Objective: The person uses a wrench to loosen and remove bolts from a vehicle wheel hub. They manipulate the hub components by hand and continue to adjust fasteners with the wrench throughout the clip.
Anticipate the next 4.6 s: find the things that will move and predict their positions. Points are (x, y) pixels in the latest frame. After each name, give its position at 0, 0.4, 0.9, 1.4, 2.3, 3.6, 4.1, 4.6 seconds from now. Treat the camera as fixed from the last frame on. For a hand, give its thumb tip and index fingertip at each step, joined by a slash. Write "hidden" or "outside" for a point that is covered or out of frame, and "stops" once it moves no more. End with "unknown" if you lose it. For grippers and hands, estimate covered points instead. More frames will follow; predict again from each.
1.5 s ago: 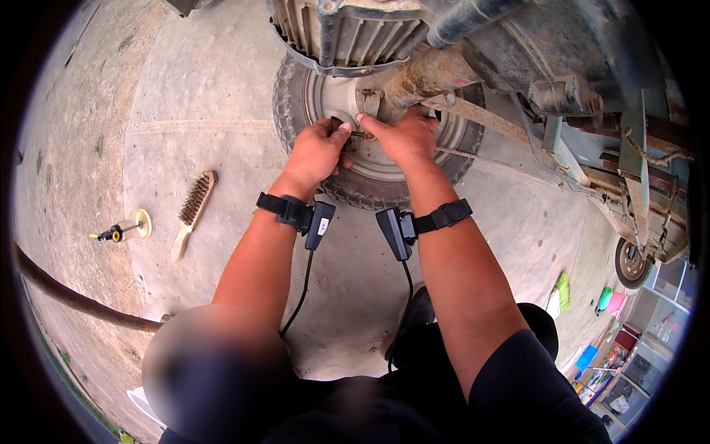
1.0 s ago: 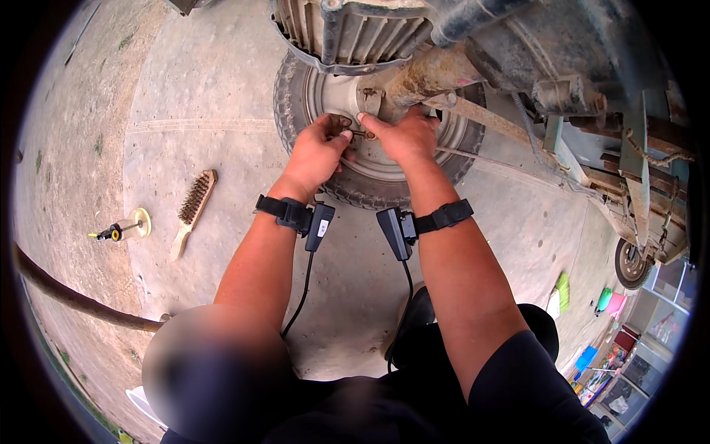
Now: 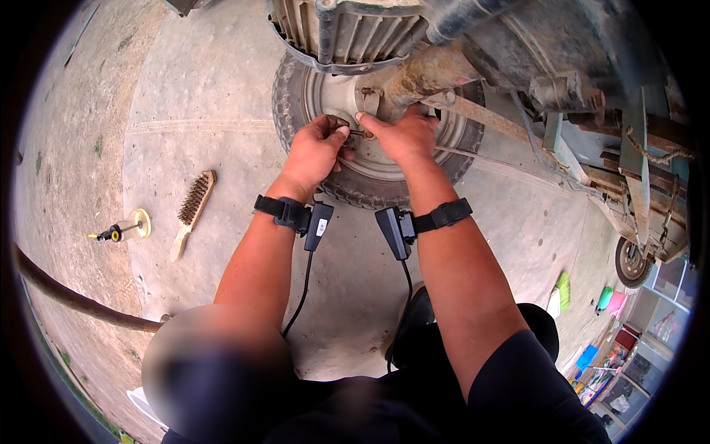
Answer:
small dark metal socket wrench: (335, 131) (333, 129) (337, 130) (334, 129) (278, 131) (245, 159) (240, 159) (239, 158)
left hand: (347, 122)/(349, 134) (348, 126)/(347, 137) (349, 125)/(350, 132) (349, 121)/(347, 134) (270, 102)/(281, 120) (229, 135)/(246, 147) (222, 134)/(240, 146) (221, 133)/(238, 147)
right hand: (361, 121)/(413, 114) (362, 122)/(414, 115) (362, 123)/(414, 114) (362, 122)/(414, 113) (363, 117)/(418, 105) (374, 131)/(390, 122) (382, 130)/(387, 126) (383, 130)/(390, 127)

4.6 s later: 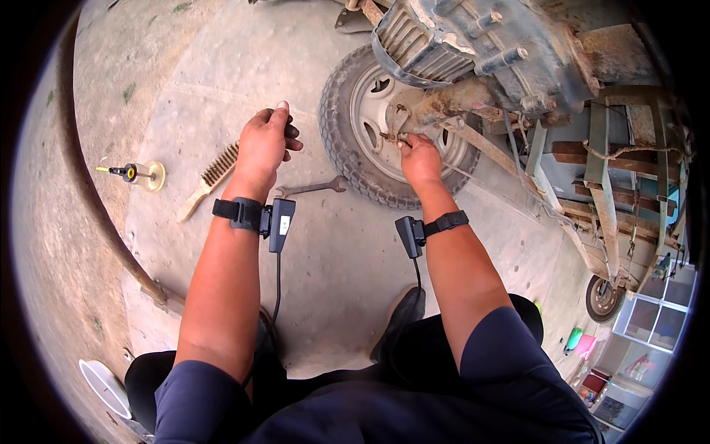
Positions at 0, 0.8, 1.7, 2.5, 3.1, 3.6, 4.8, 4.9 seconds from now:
small dark metal socket wrench: (291, 130) (322, 103) (315, 120) (313, 114) (312, 113) (312, 111) hidden hidden
thin metal brake rod: (461, 172) (477, 179) (488, 174) stops
left hand: (285, 103)/(291, 122) (315, 85)/(317, 91) (312, 95)/(313, 99) (307, 99)/(309, 103) stops
right hand: (399, 144)/(404, 144) (412, 155)/(422, 141) (397, 208)/(421, 190) (391, 204)/(409, 188) (389, 207)/(406, 189) stops

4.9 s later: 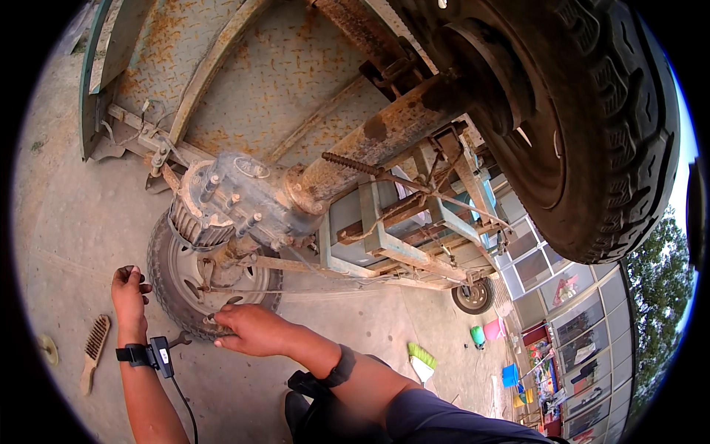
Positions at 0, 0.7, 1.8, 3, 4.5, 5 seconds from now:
small dark metal socket wrench: hidden (140, 278) (136, 286) (139, 297) (143, 308) (146, 315)
right hand: (222, 345)/(226, 328) (219, 344)/(225, 327) (226, 296)/(227, 285) (223, 292)/(225, 287) (227, 293)/(236, 285) (207, 286)/(220, 281)

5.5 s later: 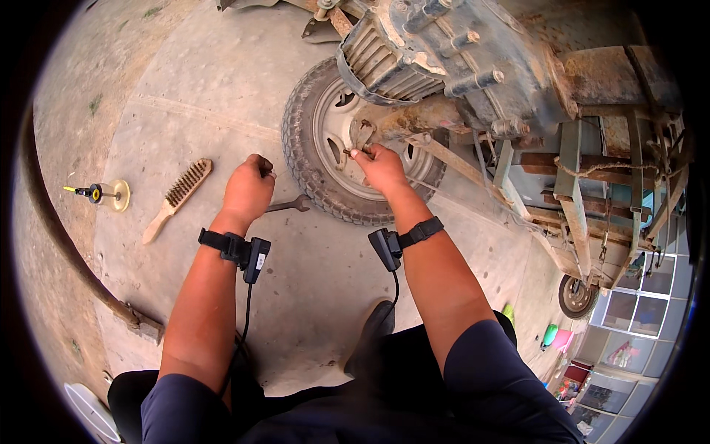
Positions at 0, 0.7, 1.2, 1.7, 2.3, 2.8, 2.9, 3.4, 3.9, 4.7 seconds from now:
small dark metal socket wrench: (264, 168) (272, 170) (272, 171) (269, 171) (273, 169) (279, 166) (278, 166) (273, 167) (280, 144) (278, 127)
thin metal brake rod: (437, 190) (433, 189) (433, 188) (434, 188) (433, 188) (434, 188) (434, 188) (435, 189) (420, 204) (420, 204)
left hand: (268, 174)/(263, 169) (280, 175)/(275, 170) (278, 176)/(276, 173) (275, 176)/(272, 173) (278, 174)/(275, 171) (285, 171)/(281, 167) (285, 171)/(282, 167) (280, 173)/(277, 170) (288, 150)/(285, 148) (289, 137)/(288, 133)
right hand: (351, 152)/(361, 157) (360, 161)/(368, 162) (356, 159)/(368, 159) (346, 156)/(364, 161) (342, 154)/(361, 159) (345, 153)/(362, 156) (344, 153)/(362, 156) (358, 164)/(365, 157) (369, 160)/(385, 148) (299, 347)/(303, 326)

